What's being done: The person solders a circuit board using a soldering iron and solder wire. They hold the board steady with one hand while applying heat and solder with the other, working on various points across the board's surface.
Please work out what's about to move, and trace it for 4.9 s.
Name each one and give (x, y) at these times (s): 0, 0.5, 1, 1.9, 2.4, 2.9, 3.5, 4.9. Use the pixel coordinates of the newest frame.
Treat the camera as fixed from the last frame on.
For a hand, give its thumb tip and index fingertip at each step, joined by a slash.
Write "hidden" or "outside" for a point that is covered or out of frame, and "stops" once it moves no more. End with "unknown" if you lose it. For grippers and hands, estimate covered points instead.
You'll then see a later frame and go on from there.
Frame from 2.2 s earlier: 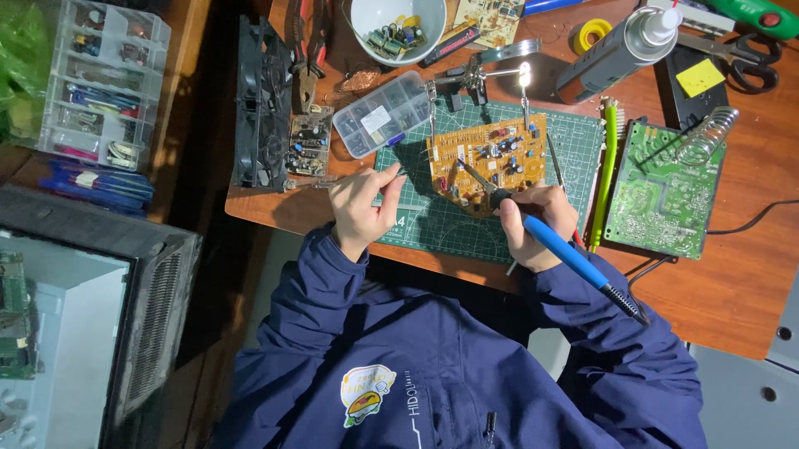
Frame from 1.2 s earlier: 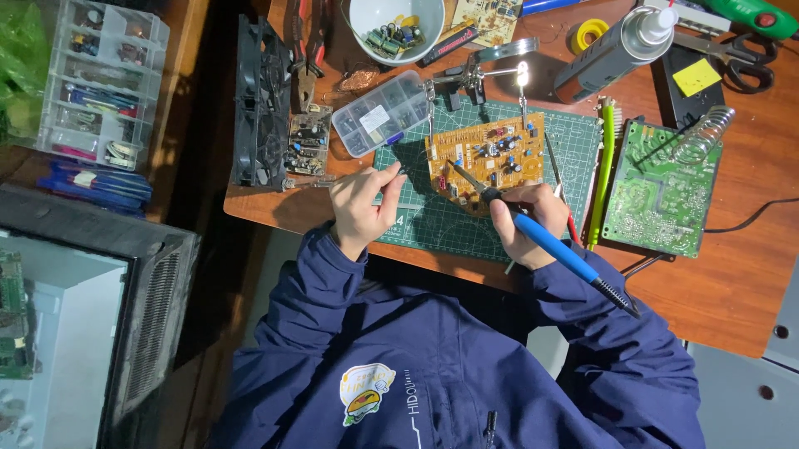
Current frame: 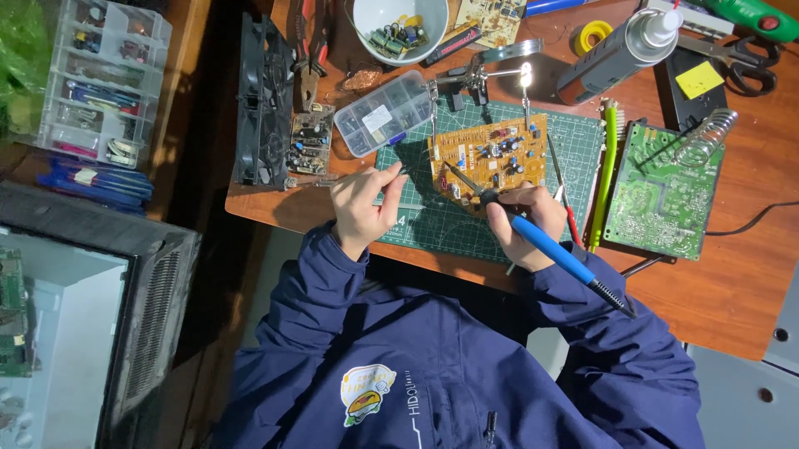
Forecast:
right hand: (493, 202)/(501, 202) (497, 203)/(504, 202) (512, 201)/(515, 205) (503, 200)/(507, 202) stops

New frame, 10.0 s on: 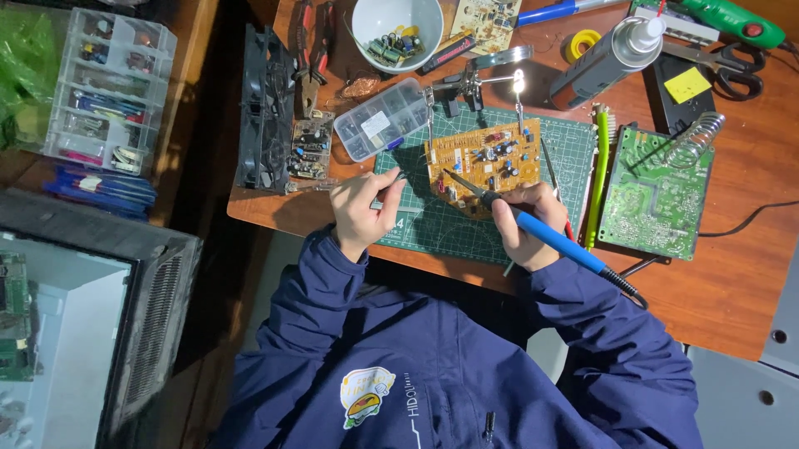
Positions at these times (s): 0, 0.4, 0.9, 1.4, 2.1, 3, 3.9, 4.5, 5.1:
thin solder wire: (403, 176) (415, 181) (424, 182) (425, 180) (424, 176) (424, 175) (426, 174) (420, 178) (426, 175)
left hand: (400, 179)/(399, 174) (406, 185)/(408, 178) (407, 185)/(417, 183) stops

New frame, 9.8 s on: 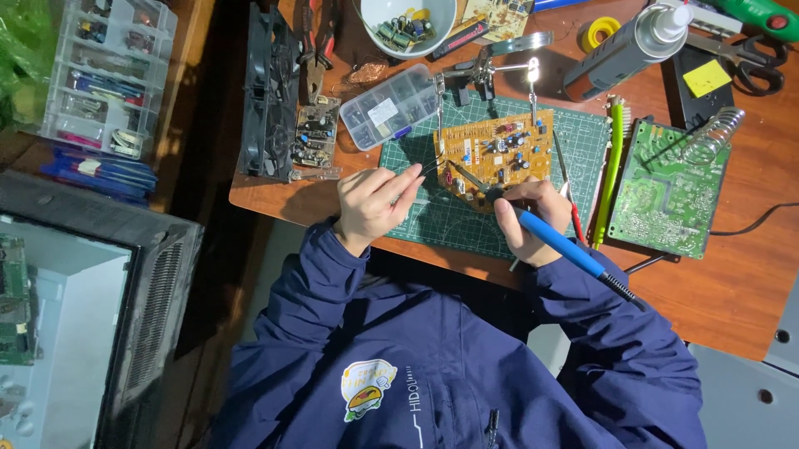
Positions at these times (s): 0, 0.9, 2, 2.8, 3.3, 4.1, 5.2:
blue-handled soldering iron: (547, 233) (548, 232) (548, 231) (555, 232) (552, 232) (551, 231) (604, 247)
right hand: (501, 199)/(505, 199) (507, 194)/(509, 196) (506, 196)/(511, 195) (512, 195)/(514, 198) (510, 195)/(512, 196) (507, 194)/(510, 192) (568, 207)/(571, 211)

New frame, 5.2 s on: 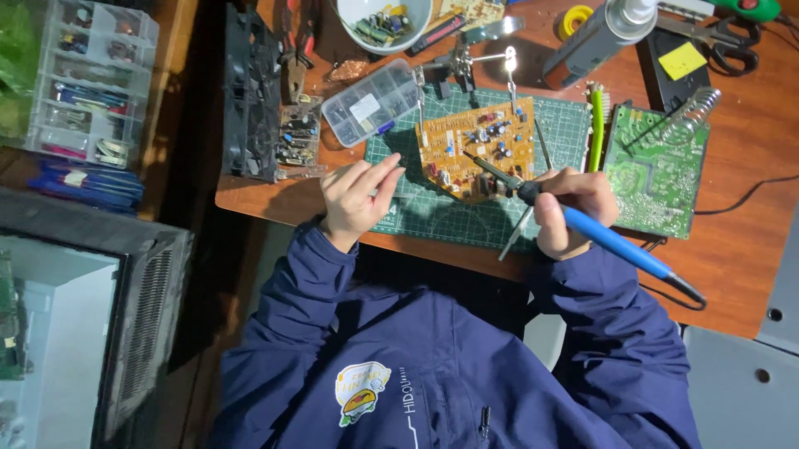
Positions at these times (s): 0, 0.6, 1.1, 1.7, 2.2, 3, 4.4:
blue-handled soldering iron: (587, 227) (608, 265) (619, 253) (614, 250) (610, 249) (558, 222) (538, 218)
thin solder wire: (411, 162) (472, 218) (494, 212) (491, 207) (493, 208) hidden (409, 167)
left hand: (397, 165)/(400, 154) (458, 219)/(459, 212) (478, 218)/(481, 208) (477, 211)/(479, 210) (471, 215)/(475, 217) (404, 180)/(413, 176) (391, 172)/(403, 166)
right hand: (549, 189)/(553, 194) (558, 233)/(564, 237) (567, 215)/(568, 220) (562, 216)/(561, 218) (559, 214)/(557, 216) (529, 195)/(534, 188) (501, 195)/(501, 186)

